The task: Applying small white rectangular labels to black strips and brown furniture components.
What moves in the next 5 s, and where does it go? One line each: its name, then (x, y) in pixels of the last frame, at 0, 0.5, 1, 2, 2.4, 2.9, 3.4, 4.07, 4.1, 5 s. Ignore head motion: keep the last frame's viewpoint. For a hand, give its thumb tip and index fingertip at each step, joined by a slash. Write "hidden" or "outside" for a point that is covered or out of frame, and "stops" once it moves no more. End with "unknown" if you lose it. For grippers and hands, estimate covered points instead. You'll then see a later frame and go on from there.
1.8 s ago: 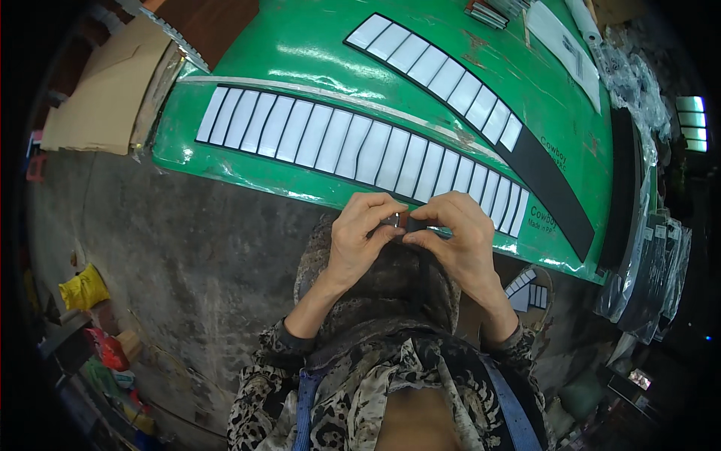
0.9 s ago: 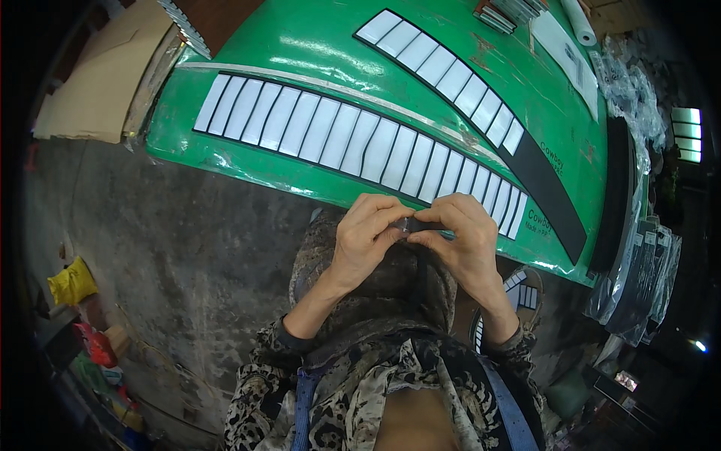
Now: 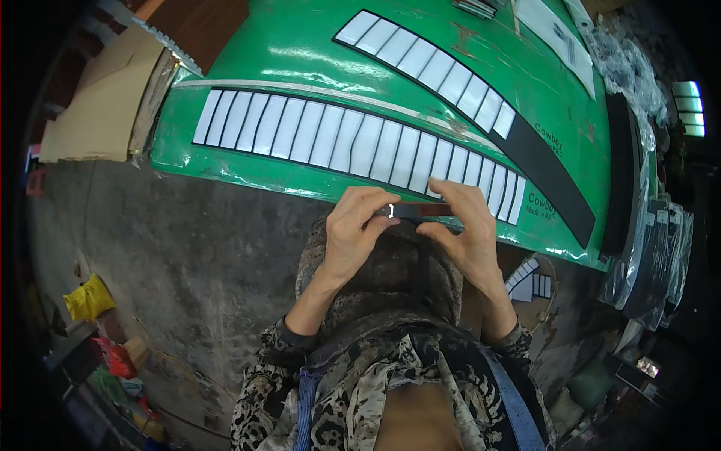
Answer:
small black foam pad: (407, 211) (397, 208) (399, 211) hidden hidden hidden (378, 210) (376, 210) (377, 211) (383, 220)
small black foam pad: hidden hidden hidden hidden hidden (516, 148) (534, 173) (510, 207) (509, 209) (473, 217)
left hand: (392, 221)/(392, 198) (390, 217)/(388, 196) (392, 217)/(387, 198) (377, 226)/(397, 220) (384, 236)/(404, 228) (393, 238)/(413, 230) (427, 226)/(435, 213) (429, 229)/(446, 209) (430, 229)/(447, 209) (440, 237)/(452, 216)
right hand: (419, 228)/(431, 188) (407, 219)/(413, 199) (410, 223)/(415, 201) (484, 149)/(489, 136) (482, 152)/(495, 139) (502, 143)/(510, 143) (524, 172)/(532, 173) (502, 213)/(513, 201) (501, 215)/(512, 202) (471, 228)/(478, 209)

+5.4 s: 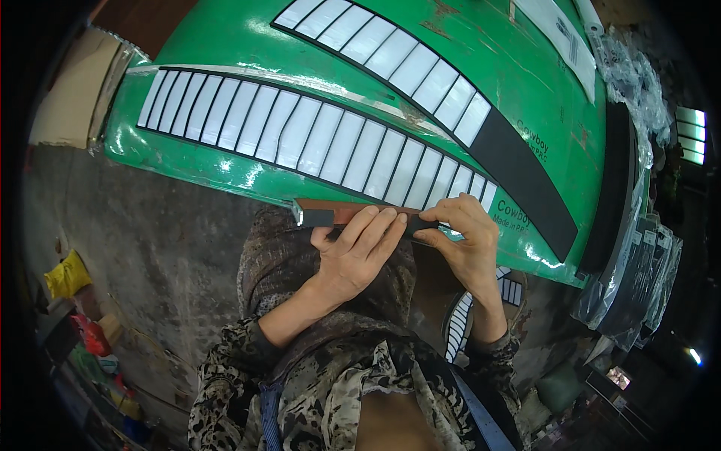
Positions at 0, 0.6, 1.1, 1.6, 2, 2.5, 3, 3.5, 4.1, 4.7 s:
brown wooden panel with metal edge: (358, 212) (358, 212) (366, 203) (372, 205) (371, 206) (370, 208) (368, 209) (366, 215) (366, 213) (344, 215)
small black foam pad: (318, 218) (318, 218) (314, 179) (309, 174) (307, 181) (304, 190) (302, 194) (301, 208) (305, 208) (308, 213)
small black foam pad: (421, 223) (420, 222) (420, 200) (416, 196) (412, 199) (410, 203) (409, 204) (410, 211) (413, 212) hidden
left hand: (385, 241)/(398, 219) (384, 242)/(397, 221) (377, 222)/(396, 198) (375, 215)/(403, 192) (379, 221)/(395, 194) (381, 227)/(397, 199) (380, 227)/(396, 201) (377, 230)/(395, 206) (374, 225)/(393, 206) (377, 231)/(390, 209)
right hand: (418, 236)/(427, 215) (417, 234)/(425, 213) (424, 226)/(444, 189) (420, 210)/(430, 192) (420, 212)/(432, 192) (412, 216)/(425, 194) (415, 214)/(420, 195) (431, 225)/(439, 198) (428, 235)/(435, 202) (413, 241)/(405, 209)

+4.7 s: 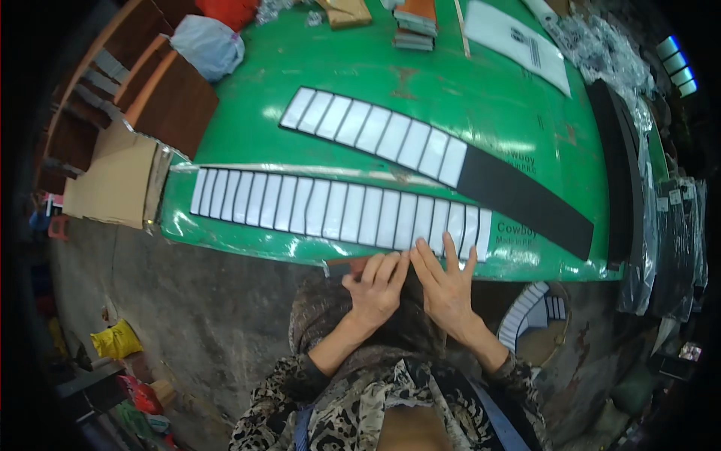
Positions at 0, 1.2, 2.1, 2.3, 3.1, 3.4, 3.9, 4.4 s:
brown wooden panel with metal edge: (363, 264) (380, 257) (409, 1) (423, 3) stops
white backing strip with black grid: (338, 210) (338, 210) (338, 210) (338, 210) (339, 211) (364, 229) (357, 229) (478, 235)
left hand: (397, 275)/(402, 254) (338, 276)/(312, 247) (405, 6)/(401, 12) (413, 8)/(415, 21) (280, 239)/(282, 218) (289, 260)/(295, 247) (291, 250)/(295, 245) (416, 289)/(426, 290)
right hand: (428, 277)/(413, 251) (422, 263)/(425, 246) (438, 223)/(432, 215) (437, 225)/(431, 217) (423, 260)/(438, 235) (439, 274)/(443, 270) (431, 256)/(434, 244) (424, 358)/(478, 267)

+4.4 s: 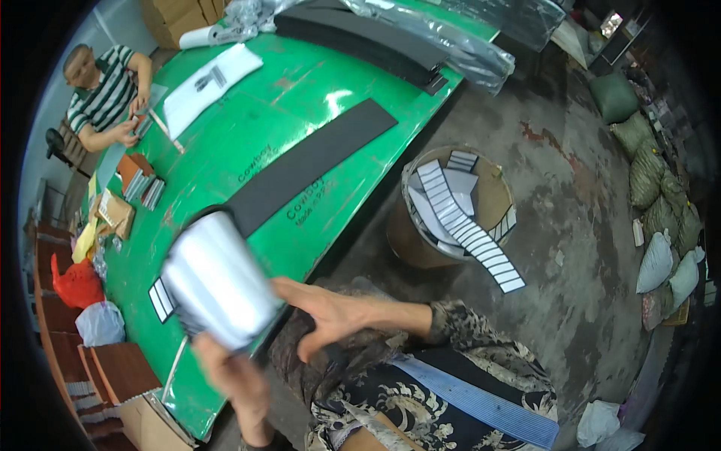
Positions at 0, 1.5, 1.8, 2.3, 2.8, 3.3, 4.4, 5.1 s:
white backing strip with black grid: (220, 280) (485, 187) stops
long black foam strip: hidden (368, 33) (366, 37) (373, 38) (375, 40) (351, 111) (261, 290) (258, 303)
left hand: (239, 340)/(236, 337) (389, 125)/(394, 119) (390, 71)/(392, 78) (399, 69)/(396, 74) (405, 74)/(400, 73) (301, 85)/(317, 86) (213, 378)/(213, 366) (219, 378)/(214, 361)
right hand: (303, 367)/(257, 284) (422, 76)/(427, 78) (403, 92)/(410, 90) (417, 85)/(417, 87) (432, 72)/(425, 71) (434, 168)/(415, 138) (349, 150)/(344, 130) (307, 235)/(293, 225)

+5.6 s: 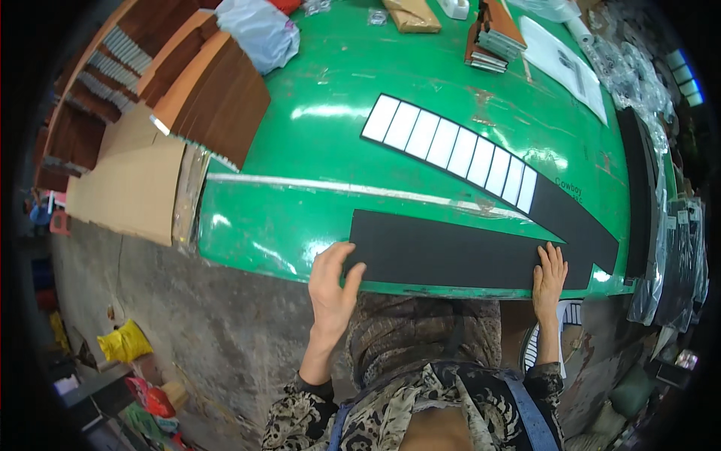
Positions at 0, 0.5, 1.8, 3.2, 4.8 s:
long black foam strip: (473, 256) (498, 251) (491, 232) (518, 224) (502, 223)
left hand: (357, 268)/(347, 245) (392, 270)/(397, 238) (348, 144)/(330, 125) (425, 233)/(421, 181) (451, 282)/(451, 253)
right hand: (539, 268)/(540, 249) (530, 272)/(545, 251) (510, 282)/(518, 261) (540, 264)/(552, 241) (503, 281)/(501, 268)

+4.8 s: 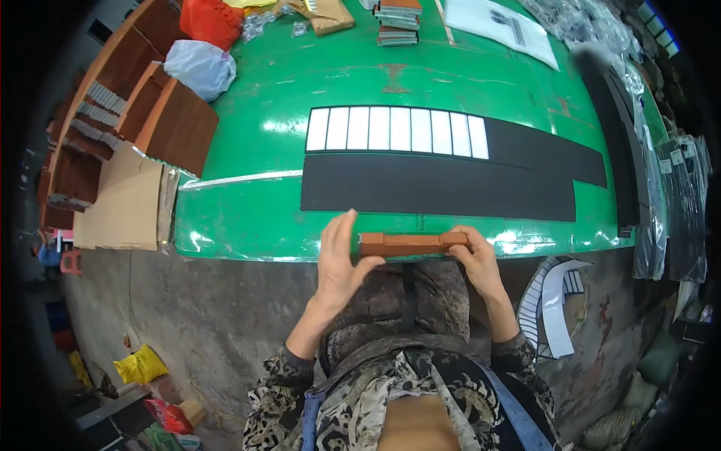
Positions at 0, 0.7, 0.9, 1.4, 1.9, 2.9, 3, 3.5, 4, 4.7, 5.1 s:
brown wooden panel with metal edge: (412, 242) (415, 236) (395, 235) stops
long black foam strip: (442, 187) (442, 187) (442, 187) (447, 191) (448, 189) (461, 195) (462, 195) (466, 194) (461, 196) stops
small black foam pad: hidden hidden hidden hidden hidden (348, 168) (349, 167) (346, 167) (346, 149) (316, 162) (302, 181)
left hand: (377, 248)/(359, 214) (373, 255)/(376, 231) (363, 241)/(362, 214) (316, 169)/(310, 162) (321, 165)/(326, 161) (339, 171)/(341, 168) (339, 170)/(341, 167) (339, 168)/(338, 163) (318, 160)/(313, 142) (300, 166)/(304, 166) (291, 186)/(294, 184)
right hand: (450, 247)/(447, 234) (436, 184)/(430, 171) (355, 186)/(347, 177) (343, 182)/(334, 166) (345, 161)/(337, 159) (349, 170)/(356, 165) (349, 168)/(354, 162) (349, 162)/(353, 154) (354, 145)/(361, 135) (330, 161)/(333, 149) (320, 184)/(325, 177)

